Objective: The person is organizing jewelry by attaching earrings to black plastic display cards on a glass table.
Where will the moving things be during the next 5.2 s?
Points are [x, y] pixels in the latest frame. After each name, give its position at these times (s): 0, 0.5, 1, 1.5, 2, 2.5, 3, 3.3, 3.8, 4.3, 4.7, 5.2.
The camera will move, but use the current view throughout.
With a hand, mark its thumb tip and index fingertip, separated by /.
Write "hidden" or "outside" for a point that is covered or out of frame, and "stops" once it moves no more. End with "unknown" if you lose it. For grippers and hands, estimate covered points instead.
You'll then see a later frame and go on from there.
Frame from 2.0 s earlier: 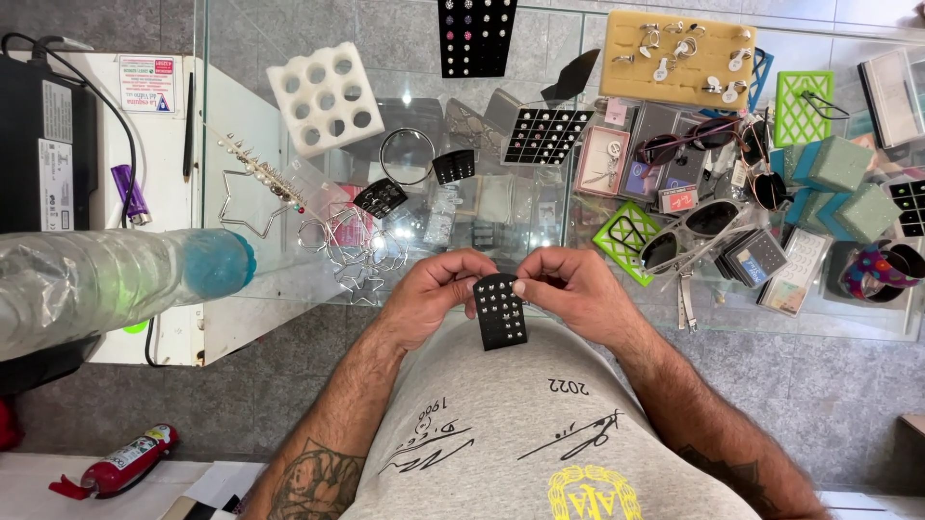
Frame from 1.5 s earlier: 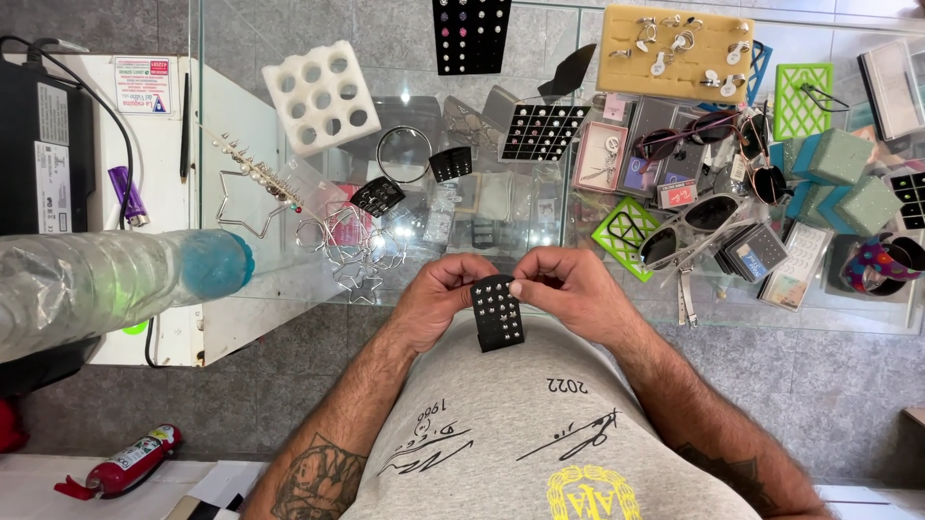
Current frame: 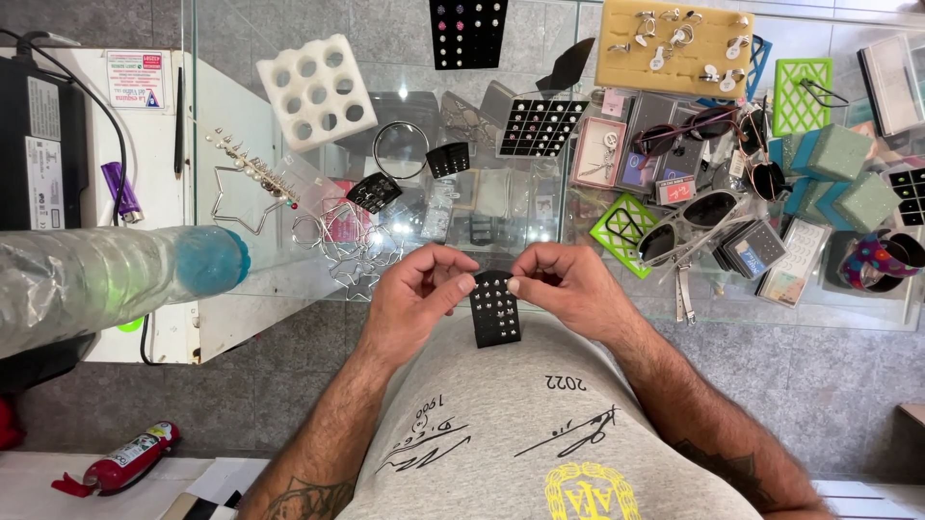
small black earring display card: [494, 308] [495, 310] [496, 311] [496, 312] [496, 314] [494, 315] [496, 318] [495, 315] [500, 298] [506, 292] [503, 301] [500, 311]
left hand: [471, 280]/[469, 264] [457, 287]/[474, 277] [477, 299]/[468, 288] [477, 297]/[479, 292] [478, 294]/[487, 296] [475, 292]/[484, 296] [476, 297]/[486, 298] [477, 297]/[486, 299] [470, 275]/[487, 277] [497, 292]/[493, 269] [489, 292]/[491, 276] [501, 301]/[493, 281]
right hand: [509, 284]/[512, 286] [510, 286]/[515, 287] [510, 286]/[514, 288] [513, 288]/[516, 290] [510, 291]/[513, 291] [508, 290]/[511, 291] [509, 290]/[512, 292] [510, 290]/[513, 290] [520, 278]/[522, 280] [527, 269]/[529, 272] [530, 273]/[524, 268] [505, 290]/[502, 284]

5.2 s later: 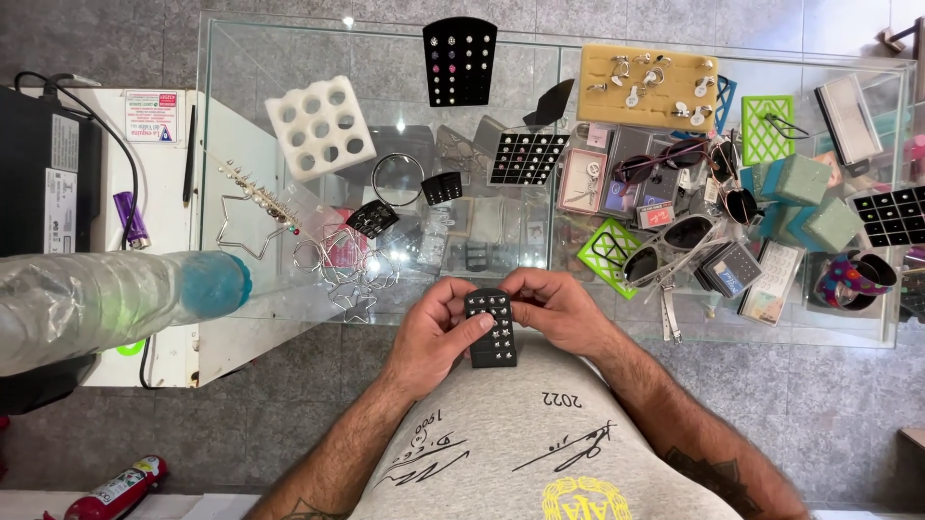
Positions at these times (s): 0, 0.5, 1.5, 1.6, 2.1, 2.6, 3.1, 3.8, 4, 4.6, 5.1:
small black earring display card: [491, 328] [489, 329] [495, 322] [496, 322] [498, 322] [500, 328] [511, 343] [516, 351] [517, 354] [512, 353] [486, 316]
left hand: [491, 318]/[485, 300] [490, 317]/[485, 300] [485, 312]/[486, 295] [486, 312]/[487, 295] [489, 312]/[486, 292] [492, 315]/[492, 304] [487, 330]/[503, 308] [497, 350]/[512, 318] [495, 349]/[513, 323] [497, 355]/[511, 331] [490, 320]/[495, 286]
right hand: [496, 308]/[493, 302] [491, 315]/[497, 309] [494, 310]/[500, 303] [495, 309]/[501, 302] [497, 311]/[503, 300] [499, 319]/[507, 307] [509, 322]/[510, 319] [503, 336]/[502, 342] [509, 338]/[500, 349] [514, 325]/[508, 329] [497, 344]/[497, 306]

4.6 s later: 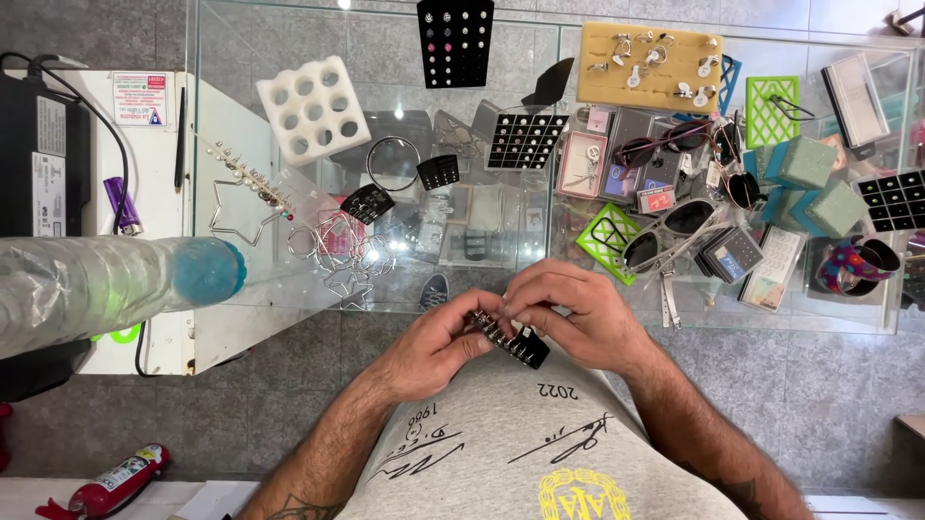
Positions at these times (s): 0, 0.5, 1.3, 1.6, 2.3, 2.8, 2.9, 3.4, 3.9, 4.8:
small black earring display card: [510, 338] [485, 301] [471, 256] [462, 241] [464, 241] [470, 242] [472, 243] [478, 240] [471, 245] [471, 245]
left hand: [495, 340]/[509, 317] [488, 306]/[494, 271] [464, 255]/[470, 228] [460, 243]/[466, 223] [464, 240]/[461, 218] [473, 237]/[472, 226] [474, 237]/[475, 226] [480, 234]/[481, 222] [440, 297]/[434, 275] [448, 366]/[446, 362]
right hand: [512, 310]/[506, 313] [495, 330]/[495, 291] [504, 274]/[504, 247] [499, 261]/[502, 237] [485, 257]/[489, 240] [485, 256]/[490, 243] [487, 258]/[490, 244] [494, 260]/[494, 243] [517, 274]/[513, 260] [515, 265]/[512, 252]

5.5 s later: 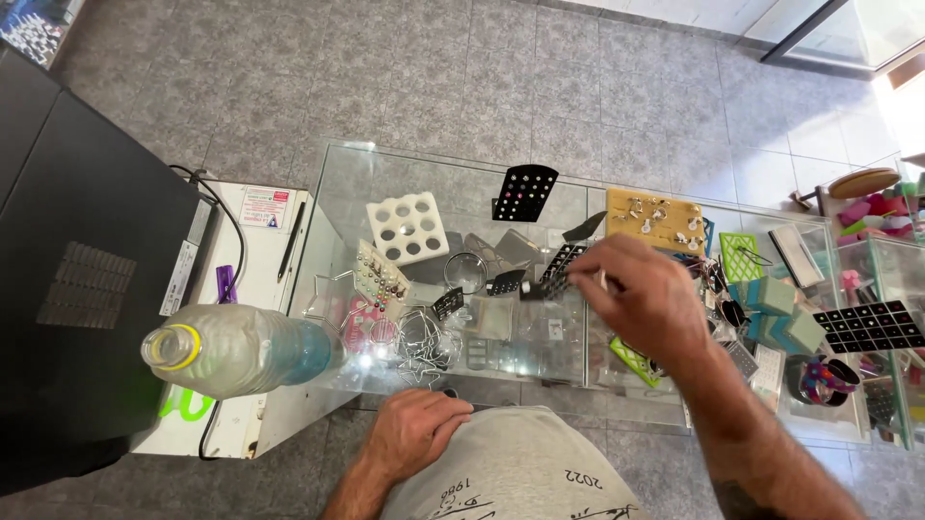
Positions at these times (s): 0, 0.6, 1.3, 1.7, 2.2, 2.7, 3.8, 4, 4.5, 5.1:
small black earring display card: [548, 286] [508, 220] stops
small black earring display card: [504, 283] [504, 283] [504, 283] [505, 285] [535, 345] [570, 360] [566, 368] [561, 367] [589, 361] [538, 342]
left hand: [469, 416]/[468, 411] [450, 417]/[450, 412] [446, 418]/[445, 411] [466, 415]/[466, 406] [560, 382]/[536, 336] [596, 382]/[578, 346] [585, 390]/[577, 354] [576, 385]/[581, 355] [592, 373]/[589, 356] [537, 351]/[534, 337]
right hand: [574, 275]/[575, 272] [520, 211]/[527, 220] [524, 247]/[524, 242] [520, 280]/[524, 277] [570, 347]/[568, 341] [608, 350]/[603, 348] [626, 376]/[622, 359] [626, 385]/[631, 370] [627, 369]/[631, 366] [555, 334]/[555, 333]

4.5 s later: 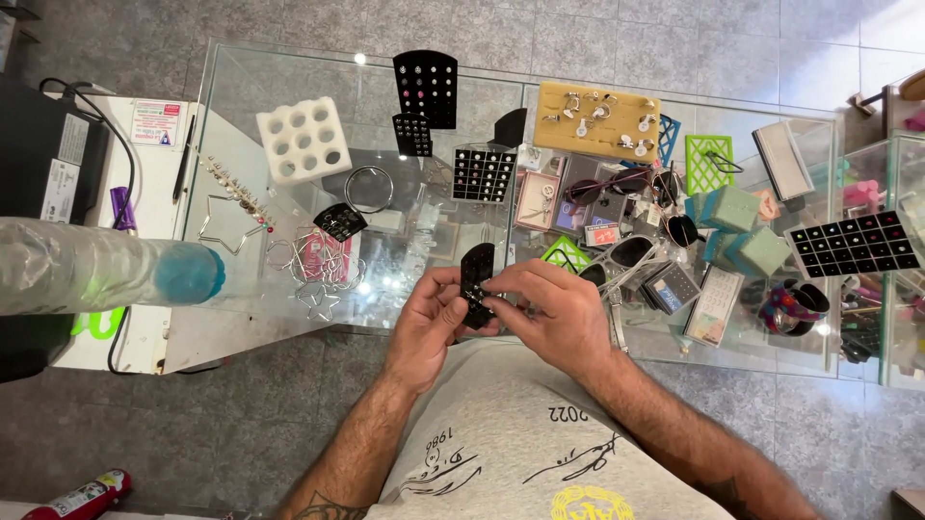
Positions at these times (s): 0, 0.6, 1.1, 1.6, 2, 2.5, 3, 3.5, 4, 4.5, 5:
small black earring display card: [477, 285] [426, 263] [434, 278] [439, 281] [441, 281] [449, 283] stops
left hand: [464, 296]/[471, 278] [413, 273]/[418, 258] [420, 283]/[423, 267] [425, 275]/[426, 267] [429, 286]/[430, 279] [435, 284]/[435, 279] [441, 282]/[437, 279] [431, 278]/[430, 276] [439, 223]/[439, 220] [442, 217]/[441, 215] [425, 233]/[426, 226]
right hand: [488, 291]/[486, 288] [420, 253]/[412, 251] [428, 264]/[425, 264] [433, 262]/[434, 267] [436, 268]/[441, 275] [447, 270]/[450, 275] [452, 273]/[455, 276] [456, 275]/[462, 274] [464, 220]/[466, 219] [465, 221]/[466, 219] [477, 223]/[474, 219]

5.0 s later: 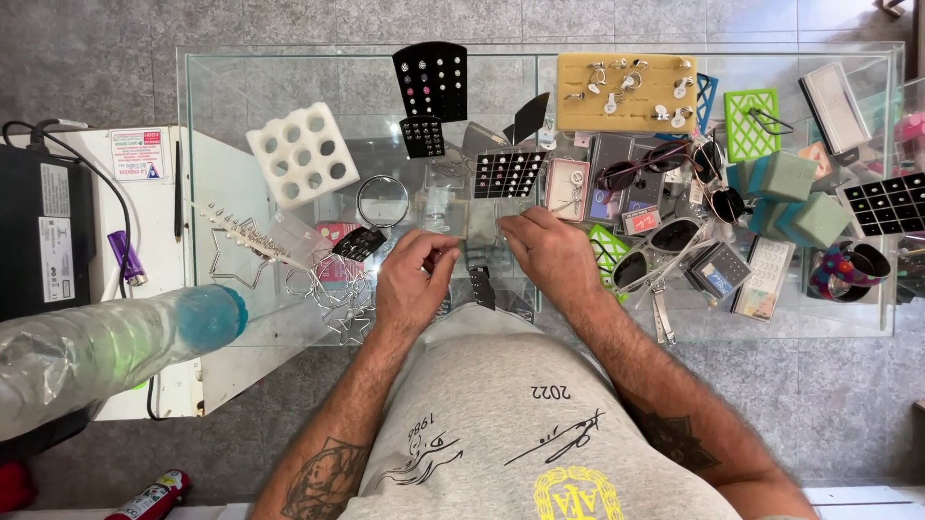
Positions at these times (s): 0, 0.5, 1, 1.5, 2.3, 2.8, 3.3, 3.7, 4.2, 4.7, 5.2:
left hand: [453, 250]/[454, 243] [457, 259]/[456, 252] [469, 310]/[470, 304] [482, 304]/[481, 303] [483, 306]/[485, 304] [481, 304]/[482, 302] [477, 302]/[481, 300] [479, 304]/[481, 303] [467, 305]/[469, 304] [459, 238]/[460, 234] [470, 217]/[472, 213]
right hand: [507, 230]/[503, 226] [488, 224]/[488, 224] [513, 272]/[511, 273] [501, 301]/[500, 300] [497, 305]/[499, 298] [494, 303]/[499, 294] [494, 301]/[500, 297] [495, 303]/[496, 298] [509, 299]/[511, 297] [505, 226]/[505, 227] [496, 214]/[490, 214]

